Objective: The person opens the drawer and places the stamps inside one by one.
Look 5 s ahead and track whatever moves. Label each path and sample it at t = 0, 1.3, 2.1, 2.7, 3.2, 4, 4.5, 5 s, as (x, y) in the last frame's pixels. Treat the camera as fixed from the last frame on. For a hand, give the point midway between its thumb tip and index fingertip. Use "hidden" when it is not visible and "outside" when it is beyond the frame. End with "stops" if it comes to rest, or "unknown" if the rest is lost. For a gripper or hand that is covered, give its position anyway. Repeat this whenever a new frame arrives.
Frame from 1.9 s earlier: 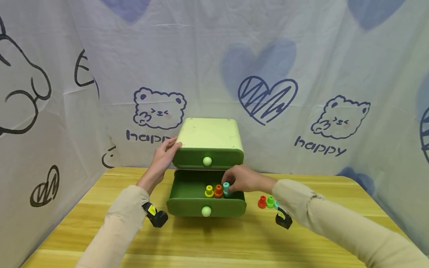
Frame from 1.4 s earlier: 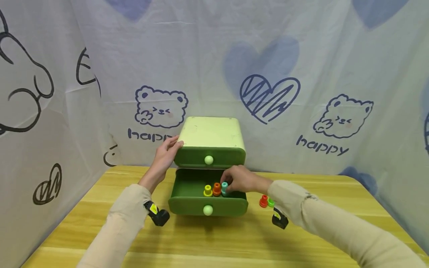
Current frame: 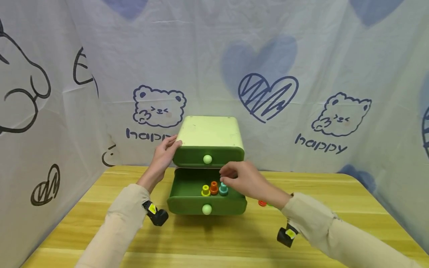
green drawer with round knob: (207, 201) (207, 201) (207, 184) (207, 176) stops
right hand: (219, 176) (203, 212) (205, 192) (206, 183) (206, 181) (207, 190) (208, 199) (206, 201)

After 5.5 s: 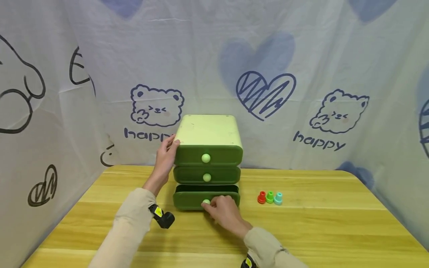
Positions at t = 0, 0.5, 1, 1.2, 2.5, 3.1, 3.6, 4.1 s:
green drawer with round knob: (206, 199) (206, 206) (206, 212) (206, 215) stops
right hand: (204, 205) (203, 214) (203, 224) (202, 229) (225, 220) (267, 188) (273, 190) (273, 193)

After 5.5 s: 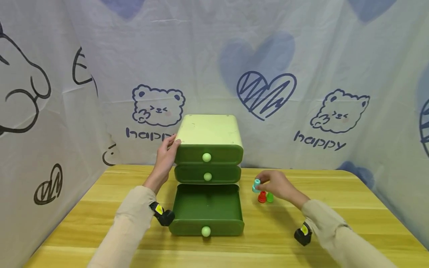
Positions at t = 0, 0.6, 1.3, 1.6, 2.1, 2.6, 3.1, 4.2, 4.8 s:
light blue stamp: (256, 186) (239, 193) (225, 204) (218, 208) (213, 208) (209, 208) stops
right hand: (252, 182) (235, 189) (221, 198) (216, 203) (211, 204) (207, 203) (211, 198) (252, 180) (268, 188)

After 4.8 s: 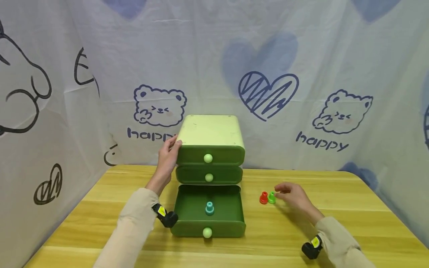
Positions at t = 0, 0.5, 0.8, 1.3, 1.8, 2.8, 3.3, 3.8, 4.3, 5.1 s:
green stamp: (271, 198) (273, 198) (273, 198) (274, 197) (275, 190) (255, 194) (247, 197) (236, 197) (228, 203) (221, 208)
right hand: (270, 189) (268, 192) (268, 192) (270, 191) (270, 186) (251, 190) (244, 191) (234, 191) (226, 197) (220, 202)

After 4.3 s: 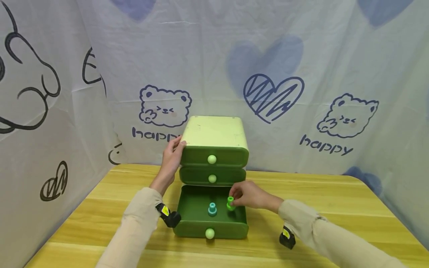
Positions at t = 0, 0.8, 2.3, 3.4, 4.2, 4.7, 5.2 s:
green stamp: (231, 204) (223, 209) stops
red stamp: (267, 201) (267, 201) (267, 201) (267, 200) (267, 200) (262, 198) (255, 197)
right hand: (229, 198) (223, 203) (239, 182) (263, 193) (262, 194) (258, 192) (251, 191)

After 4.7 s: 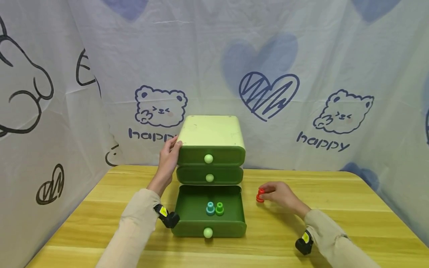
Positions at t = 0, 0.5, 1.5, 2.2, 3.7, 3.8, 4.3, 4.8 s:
red stamp: (260, 196) (253, 195) (238, 200) (229, 207) (223, 207) stops
right hand: (255, 190) (248, 189) (232, 194) (226, 202) (221, 203) (221, 203) (212, 200) (209, 230)

